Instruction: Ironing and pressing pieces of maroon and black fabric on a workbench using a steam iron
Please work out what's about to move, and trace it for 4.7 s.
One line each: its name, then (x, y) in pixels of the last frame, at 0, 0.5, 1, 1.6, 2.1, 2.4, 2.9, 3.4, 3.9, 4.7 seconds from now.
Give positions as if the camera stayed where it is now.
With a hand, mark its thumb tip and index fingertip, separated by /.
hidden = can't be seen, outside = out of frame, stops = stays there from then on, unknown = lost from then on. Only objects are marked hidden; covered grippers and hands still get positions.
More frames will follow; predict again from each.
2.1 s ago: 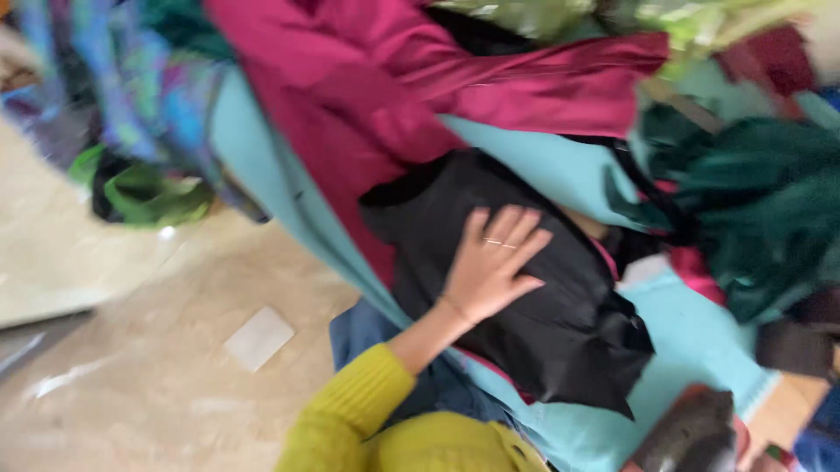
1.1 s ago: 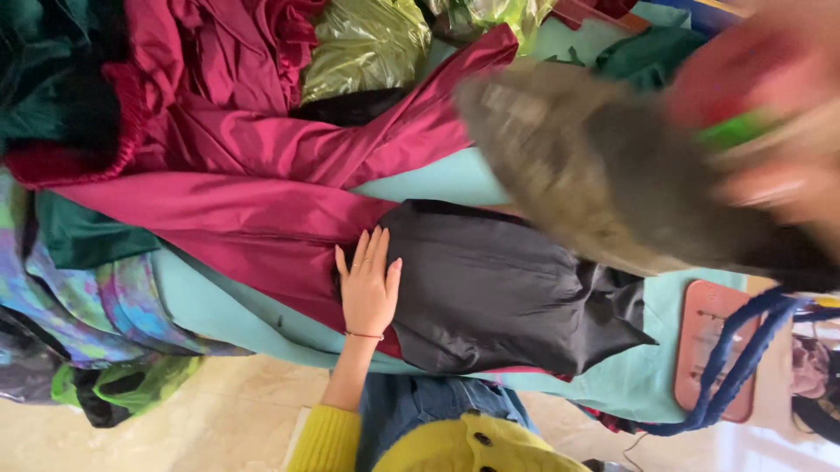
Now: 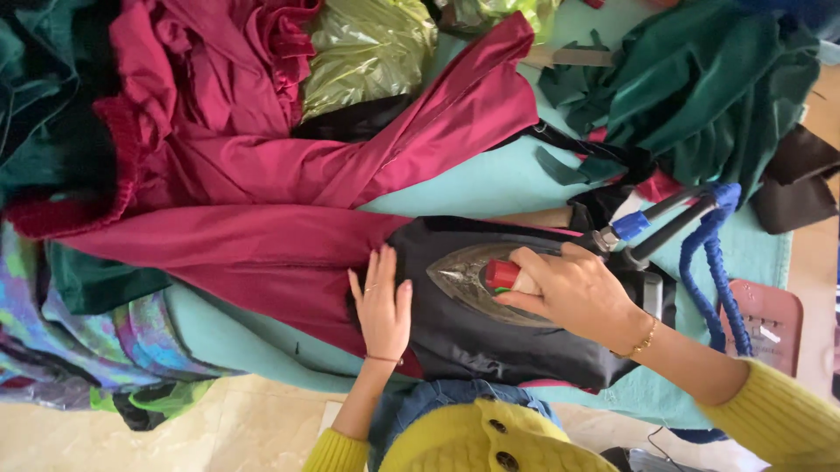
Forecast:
steam iron with red handle: (525, 282) (577, 289) (557, 297) (559, 296) (557, 289) (565, 297) (531, 294) (536, 306) (543, 310) (781, 392)
blue steam hose: (715, 275) (715, 275) (686, 308) (763, 343) (739, 61) (699, 42) (769, 161) stops
left hand: (405, 282)/(392, 252) (573, 315)/(579, 265) (558, 304)/(544, 279) (551, 308)/(547, 281) (548, 304)/(542, 272) (569, 312)/(559, 251) (416, 295)/(404, 265) (405, 316)/(388, 285) (399, 327)/(376, 293) (499, 318)/(496, 281)
right hand: (498, 300)/(516, 268) (700, 301)/(715, 280) (703, 438)/(745, 424) outside (820, 61)/outside (614, 95)/(634, 12) (507, 303)/(509, 259) (518, 316)/(533, 278) (525, 313)/(542, 282) (792, 365)/(791, 369)

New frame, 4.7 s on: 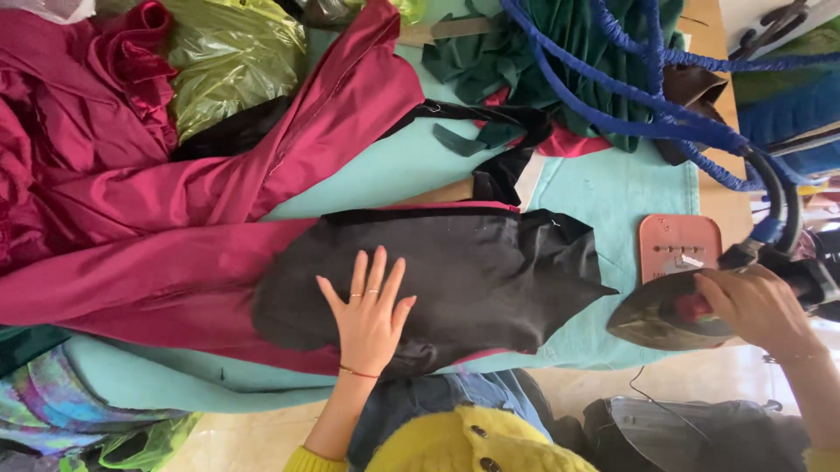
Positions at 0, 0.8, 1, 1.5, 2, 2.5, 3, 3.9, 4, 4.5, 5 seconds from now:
steam iron with red handle: (696, 308) (711, 294) stops
black satin pressing cloth: (440, 288) (435, 278) (433, 281) (499, 313) (621, 326) (622, 349) (609, 328) (513, 379) stops
maroon trousers: (164, 229) (164, 229) (164, 229) (164, 229) (164, 229) (199, 239) (189, 239) (209, 237) (214, 235) stops
left hand: (413, 295)/(401, 259) (319, 225)/(319, 227) (330, 234)/(332, 240) (495, 416)/(491, 410) (426, 286)/(425, 269) (326, 237)/(308, 236) (319, 243)/(293, 210) (471, 270)/(485, 242) (472, 257)/(488, 228) (476, 265)/(488, 228) (478, 271)/(487, 229)
right hand: (704, 281)/(707, 285) (615, 246)/(611, 227) (498, 255)/(498, 224) (530, 293)/(520, 275) (653, 341)/(654, 335) (694, 359)/(695, 342) (677, 343)/(681, 336) (514, 304)/(519, 283) (504, 302)/(516, 297) (495, 310)/(514, 299) (513, 373)/(504, 339)

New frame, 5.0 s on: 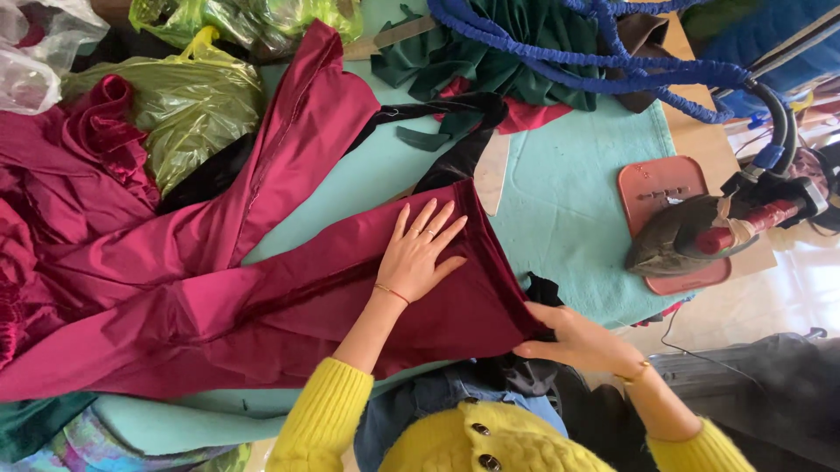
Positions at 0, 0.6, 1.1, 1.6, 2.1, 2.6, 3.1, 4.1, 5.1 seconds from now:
black satin pressing cloth: (522, 372) (522, 372) (522, 372) (522, 372) (529, 354) (604, 362) (585, 353) (447, 262) (484, 349)
left hand: (465, 260)/(466, 218) (483, 279)/(472, 223) (486, 279)/(475, 221) (490, 278)/(474, 223) (514, 334)/(514, 287) (564, 381)/(561, 370) (451, 418)/(431, 401) (408, 270)/(391, 246) (370, 391)/(369, 369)
right hand: (517, 351)/(503, 320) (509, 267)/(506, 260) (488, 235)/(495, 245) (808, 105)/(839, 77) (543, 321)/(541, 314) (705, 332)/(693, 335) (742, 245)/(746, 211) (486, 289)/(488, 261) (599, 304)/(589, 303)

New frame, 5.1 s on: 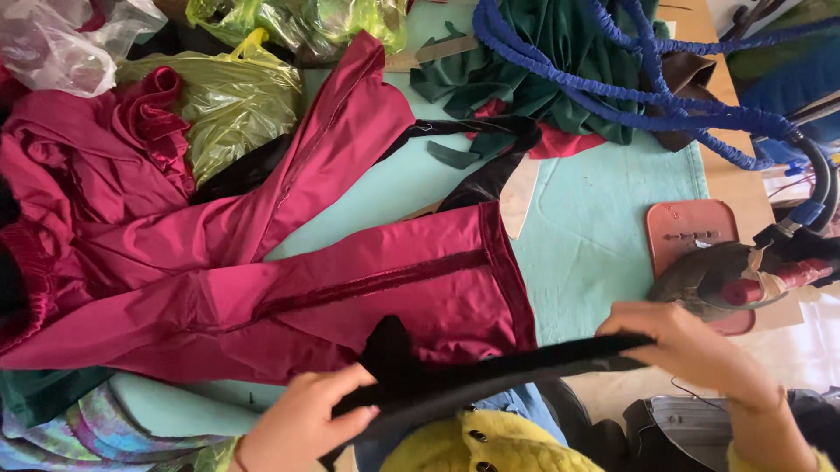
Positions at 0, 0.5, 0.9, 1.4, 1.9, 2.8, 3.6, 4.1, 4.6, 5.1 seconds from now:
steam iron with red handle: (732, 279) (732, 279) (732, 279) (725, 286) (604, 295) (479, 270) (474, 267) (474, 268) (471, 267) (508, 265)
black satin pressing cloth: (492, 376) (450, 293) (442, 294) (423, 309) stops
left hand: (375, 406)/(376, 382) (428, 274)/(419, 235) (472, 306)/(462, 258) (492, 309)/(472, 262) (401, 310)/(367, 280) (367, 301)/(351, 279) (364, 294)/(351, 280) stops
right hand: (614, 346)/(605, 343) (510, 239)/(508, 214) (513, 298)/(514, 253) (734, 303)/(739, 251) (608, 289)/(610, 249) (468, 293)/(467, 244) (466, 286)/(472, 249) (468, 289)/(470, 247) (463, 281)/(475, 248) (508, 284)/(521, 245)

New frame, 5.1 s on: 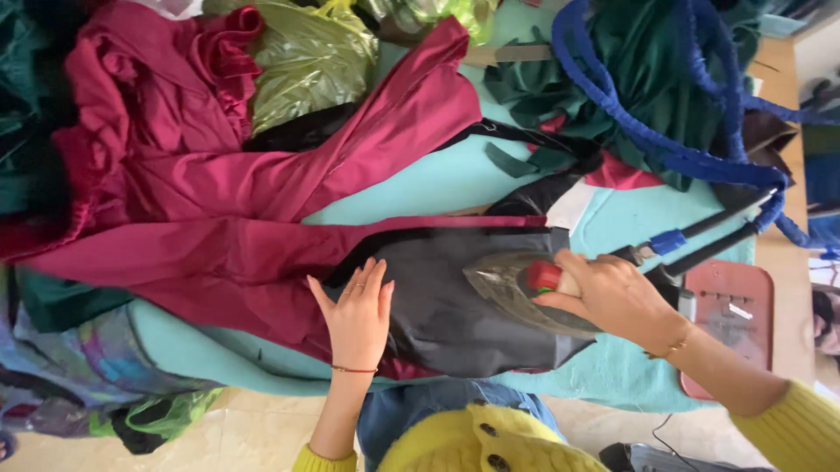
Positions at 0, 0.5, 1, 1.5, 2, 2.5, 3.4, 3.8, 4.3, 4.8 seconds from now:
steam iron with red handle: (554, 288) (732, 352) stops
black satin pressing cloth: (453, 302) (468, 305) (463, 312) (576, 335) (628, 151) stops
maroon trousers: (243, 223) (243, 223) (243, 223) (243, 223) (243, 223) (246, 226) (255, 228) (259, 232) (236, 236) (245, 236)
black velvet fabric scrap: (528, 199) (528, 199) (528, 199) (528, 199) (528, 199) (528, 199) (528, 199) (441, 272) (436, 270) (449, 288)
left hand: (392, 282)/(383, 264) (381, 268)/(371, 250) (368, 267)/(362, 276) (477, 368)/(475, 339) (438, 326)/(428, 281) (420, 320)/(405, 276) (462, 289)/(487, 283) (348, 388)/(345, 389) outside (163, 471)/(190, 458)
right hand: (543, 306)/(564, 271) (754, 315)/(762, 331) (752, 313)/(758, 285) (652, 329)/(633, 302) (564, 249)/(564, 230) (517, 286)/(533, 283) (535, 304)/(523, 260) (508, 282)/(513, 244) (470, 342)/(476, 321) (541, 325)/(539, 300)

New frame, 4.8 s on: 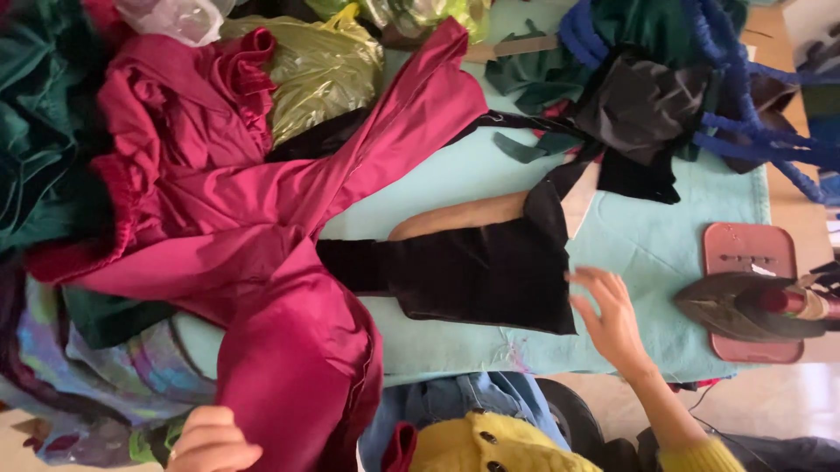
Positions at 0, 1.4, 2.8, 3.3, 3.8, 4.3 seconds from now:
maroon trousers: (276, 243) (246, 280) (301, 266) (302, 283) (296, 284) (298, 265)
black velvet fabric scrap: (479, 271) (479, 271) (479, 271) (467, 257) (491, 87) (507, 68)
left hand: (230, 462)/(252, 450) (185, 308)/(192, 286) (230, 375)/(210, 376) (248, 352)/(240, 348) (237, 344)/(249, 338) (265, 288)/(260, 283)
right hand: (571, 298)/(566, 274) (706, 448)/(693, 459) (789, 356)/(779, 362) (542, 249)/(552, 217) (614, 29)/(626, 13) (562, 250)/(567, 256)

